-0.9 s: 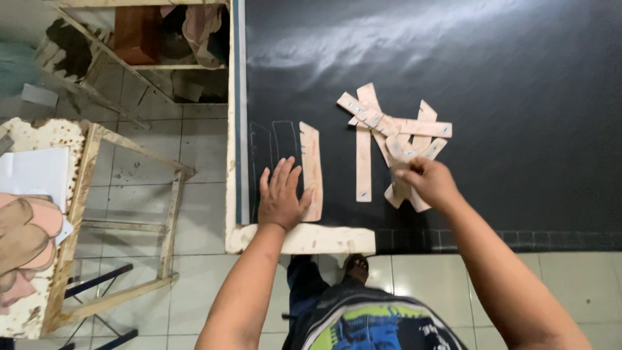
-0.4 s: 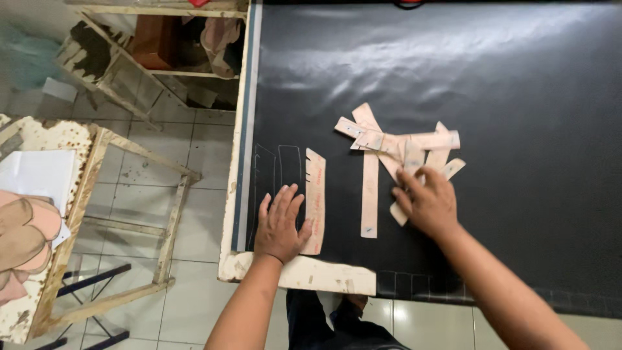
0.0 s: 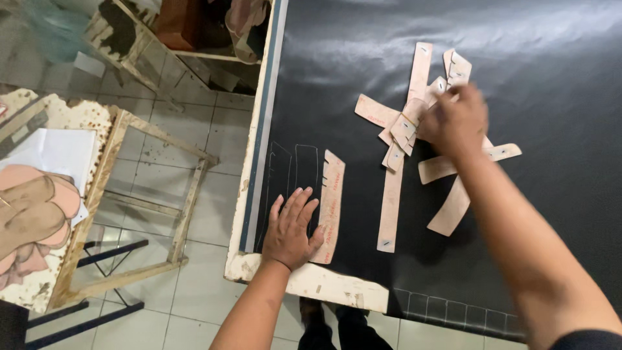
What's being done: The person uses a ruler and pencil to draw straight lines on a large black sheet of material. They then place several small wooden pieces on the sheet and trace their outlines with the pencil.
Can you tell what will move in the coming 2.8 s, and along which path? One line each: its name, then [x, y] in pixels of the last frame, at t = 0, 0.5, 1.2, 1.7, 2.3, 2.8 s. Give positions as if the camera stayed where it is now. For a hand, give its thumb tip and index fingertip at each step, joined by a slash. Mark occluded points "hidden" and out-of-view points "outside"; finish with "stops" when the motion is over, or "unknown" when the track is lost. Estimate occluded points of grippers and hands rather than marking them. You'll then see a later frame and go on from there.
notched strip template with red writing: [328, 206] [328, 206] [328, 206] [328, 206] [357, 180] [358, 211]
tied bundle of strip templates: [406, 124] [410, 101] [414, 75] stops
straight strip template: [391, 204] [396, 158] [404, 115] stops
long rounded strip template: [469, 161] [469, 161] [477, 149] [508, 126] stops
curved notched strip template: [460, 192] [460, 192] [472, 169] [495, 133] stops
pointed strip template: [459, 99] [476, 102] stops
short notched template: [458, 74] [475, 70] stops
left hand: [319, 227]/[314, 201] [319, 227]/[315, 199] [321, 226]/[316, 198] [321, 226]/[319, 198] [326, 221]/[323, 196] [338, 233]/[339, 202]
right hand: [425, 121]/[429, 106] [392, 204]/[383, 189] [443, 218]/[440, 191] [360, 194]/[366, 172] [385, 161]/[385, 154] [366, 265]/[362, 248]

